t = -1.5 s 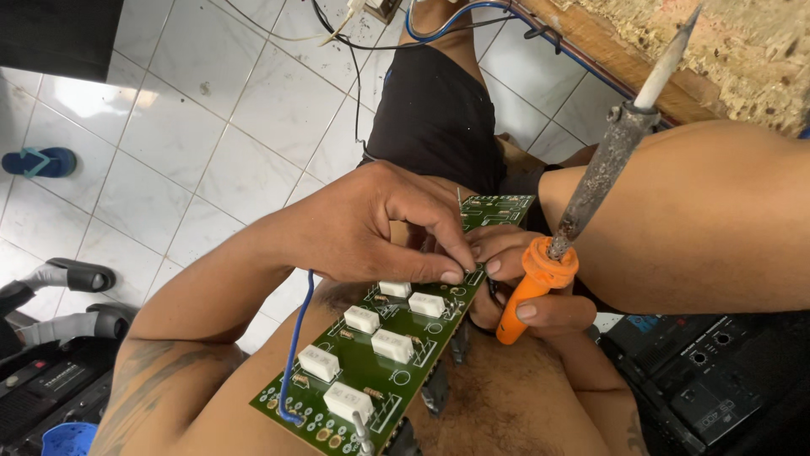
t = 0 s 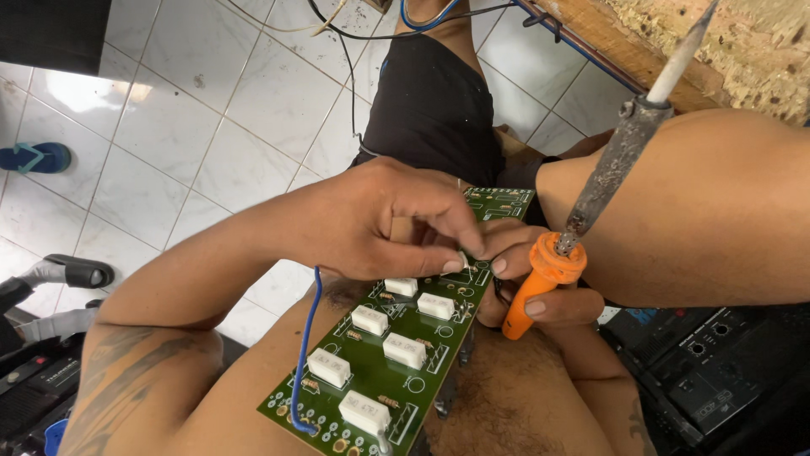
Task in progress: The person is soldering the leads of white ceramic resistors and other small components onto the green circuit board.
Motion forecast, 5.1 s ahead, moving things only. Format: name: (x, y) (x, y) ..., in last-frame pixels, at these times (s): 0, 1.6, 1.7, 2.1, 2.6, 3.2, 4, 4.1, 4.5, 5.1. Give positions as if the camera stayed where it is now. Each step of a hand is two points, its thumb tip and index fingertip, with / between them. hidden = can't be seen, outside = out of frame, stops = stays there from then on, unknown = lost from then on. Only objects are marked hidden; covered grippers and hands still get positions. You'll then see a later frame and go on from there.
green circuit board: (418, 323) (430, 63) (435, 72) (439, 109) (437, 118) (437, 116) (432, 116) (436, 117) (440, 113) (458, 107)
orange-handled soldering iron: (570, 234) (708, 163) (724, 222) (568, 270) (555, 266) (582, 265) (590, 212) (584, 197) (572, 169) (591, 163)
left hand: (459, 264)/(472, 260) (400, 98)/(469, 140) (481, 99)/(439, 107) (474, 124)/(453, 66) (476, 137)/(457, 78) (471, 139)/(458, 72) (459, 139)/(444, 86) (459, 143)/(447, 87) (453, 131)/(443, 85) (449, 134)/(459, 71)
right hand: (537, 308)/(500, 275) (574, 262)/(654, 249) (623, 329)/(675, 279) (580, 337)/(598, 316) (584, 332)/(584, 309) (672, 356)/(683, 340) (552, 284)/(581, 271) (529, 274)/(577, 259) (481, 250)/(566, 227) (497, 239)/(584, 221)

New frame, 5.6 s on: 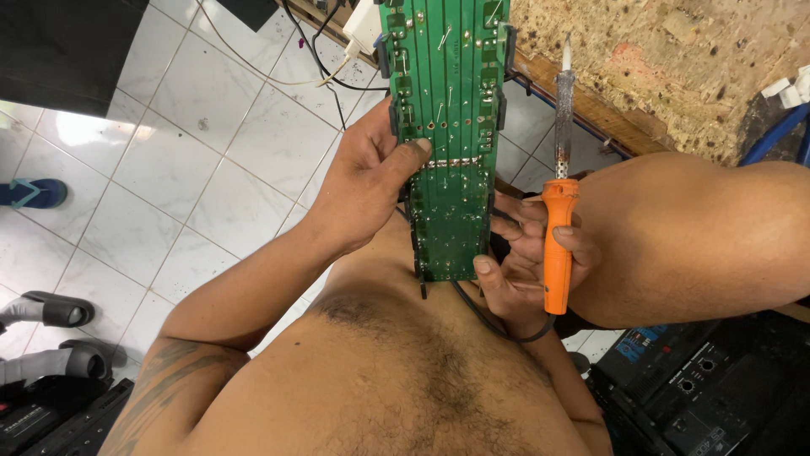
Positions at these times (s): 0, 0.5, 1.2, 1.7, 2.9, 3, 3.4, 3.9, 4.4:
green circuit board: (448, 139) (449, 141) (448, 136) (448, 136) (447, 140) (446, 140) (417, 136) (380, 137) (400, 160)
orange-handled soldering iron: (561, 185) (560, 189) (561, 195) (561, 198) (557, 198) (557, 198) (579, 232) (587, 230) (563, 197)
left hand: (430, 141)/(442, 130) (444, 132)/(449, 133) (478, 157)/(465, 123) (487, 149)/(465, 118) (459, 149)/(442, 152) (457, 149)/(438, 152) (399, 127)/(441, 87) (352, 131)/(414, 124) (357, 178)/(435, 157)
right hand: (484, 253)/(559, 234) (483, 257)/(559, 237) (477, 267)/(558, 249) (473, 270)/(559, 255) (475, 270)/(554, 253) (475, 271)/(554, 254) (487, 330)/(566, 295) (505, 304)/(574, 292) (473, 249)/(523, 251)

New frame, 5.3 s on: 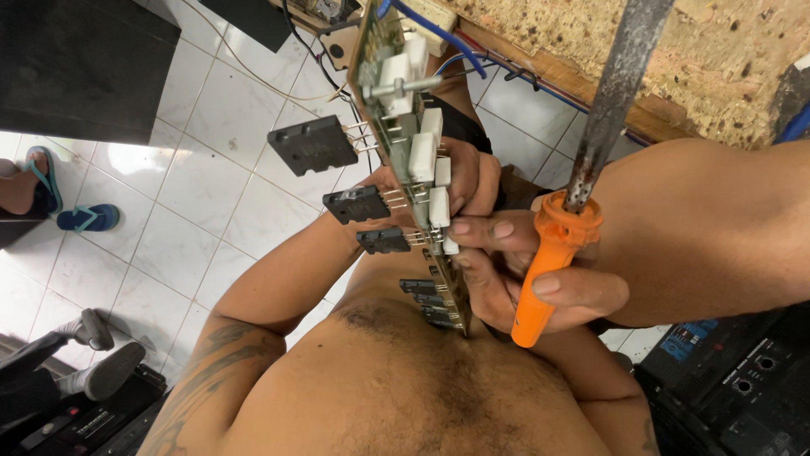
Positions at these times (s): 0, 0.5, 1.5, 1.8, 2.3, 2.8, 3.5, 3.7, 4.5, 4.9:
green circuit board: (411, 184) (463, 156) (445, 99) (391, 82) (418, 83) (176, 74) (339, 42) (390, 28) (558, 78) (602, 24)
orange-handled soldering iron: (573, 203) (616, 162) (650, 134) (639, 152) (697, 190) outside outside outside stops
left hand: (382, 205)/(454, 208) (457, 175)/(470, 127) (460, 132)/(399, 71) (410, 96)/(394, 54) (404, 107)/(413, 56) (191, 100)/(180, 125) (335, 70)/(334, 51) (392, 52)/outside (534, 57)/(522, 92) (565, 19)/outside
right hand: (543, 286)/(501, 231) (497, 232)/(594, 236) (561, 203)/(627, 190) (552, 218)/(623, 213) (599, 260)/(676, 254) outside outside outside outside outside

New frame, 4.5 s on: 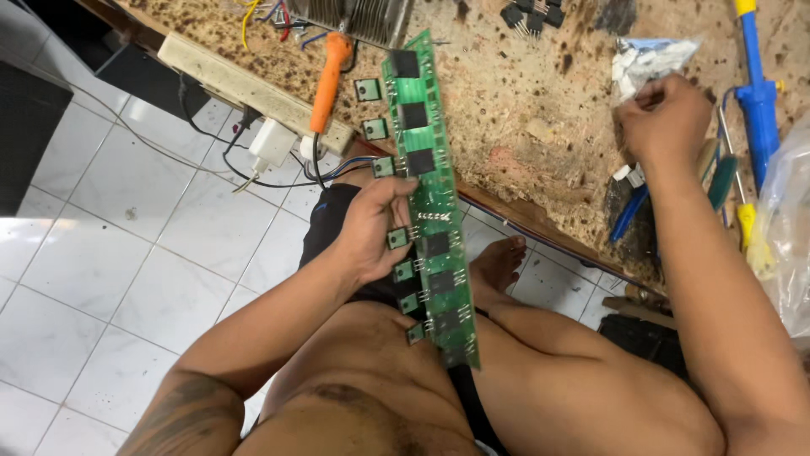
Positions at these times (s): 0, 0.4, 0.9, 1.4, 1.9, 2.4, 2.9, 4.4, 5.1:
green circuit board: (433, 203) (462, 162) (484, 124) (476, 132) stops
white ceramic resistor: hidden (700, 82) (583, 126) (553, 135) (487, 185) (486, 210) (489, 231) (557, 140) (539, 149)
left hand: (413, 184)/(405, 214) (434, 156)/(449, 139) (468, 118)/(475, 87) (443, 119)/(439, 97) (485, 190)/(490, 165) (483, 212)/(491, 200) (486, 232)/(492, 227) (455, 194)/(442, 161) (469, 177)/(449, 156)
right hand: (636, 108)/(642, 103) (692, 101)/(713, 96) (584, 131)/(599, 127) (554, 150)/(564, 125) (501, 204)/(502, 176) (518, 204)/(510, 190) (507, 212)/(493, 211) (553, 147)/(560, 140) (537, 156)/(542, 150)

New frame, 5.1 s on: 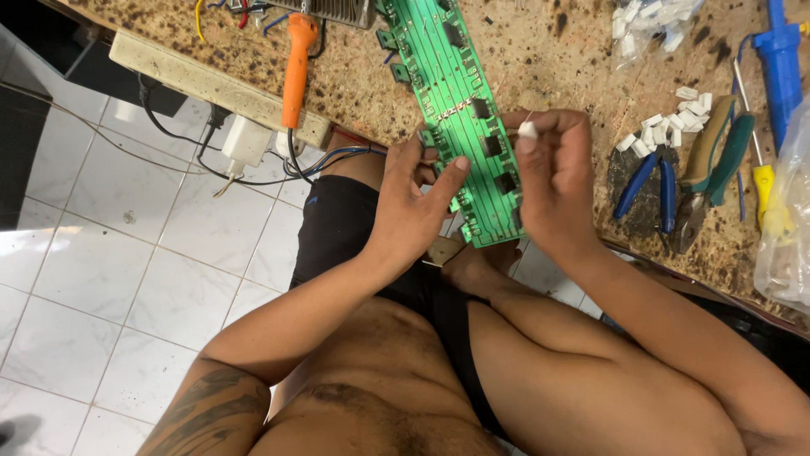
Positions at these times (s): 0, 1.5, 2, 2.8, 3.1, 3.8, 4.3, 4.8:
green circuit board: (453, 110) (487, 166) (501, 169) (506, 175) (509, 178) (497, 179) (504, 177) (546, 165)
white ceramic resistor: (528, 129) (570, 177) (541, 191) (515, 203) (511, 205) (510, 195) (512, 199) hidden
left hand: (453, 164)/(433, 140) (412, 209)/(492, 196) (421, 225)/(494, 189) (434, 223)/(489, 215) (439, 227)/(492, 220) (434, 212)/(480, 238) (476, 264)/(495, 178) (522, 290)/(489, 168)
right hand: (526, 138)/(532, 129) (583, 195)/(568, 161) (552, 200)/(547, 178) (527, 200)/(520, 194) (520, 205)/(515, 195) (517, 188)/(513, 184) (528, 194)/(527, 186) (532, 203)/(539, 181)

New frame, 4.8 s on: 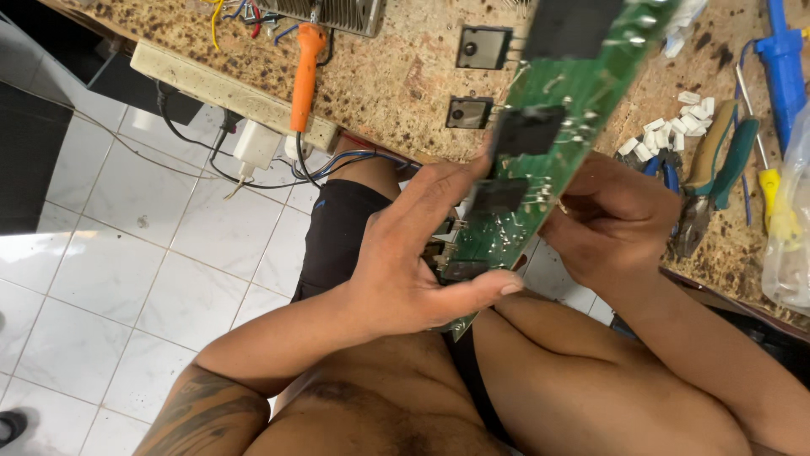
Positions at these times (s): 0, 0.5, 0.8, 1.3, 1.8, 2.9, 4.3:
green circuit board: (538, 158) (558, 134) (562, 156) (554, 140) (516, 157) (289, 179) (390, 204)
orange-handled soldering iron: (311, 33) (311, 33) (311, 33) (311, 33) (311, 33) hidden (560, 171)
left hand: (518, 281)/(485, 164) (526, 251)/(471, 137) (522, 249)/(450, 131) (525, 265)/(468, 141) (478, 205)/(474, 163) (289, 225)/(307, 184) (385, 232)/(438, 194)
right hand: (529, 200)/(535, 178) (532, 180)/(536, 154) (521, 179)/(522, 156) (514, 184)/(515, 165) (497, 188)/(498, 174) (346, 130)/(320, 88) (500, 246)/(467, 208)

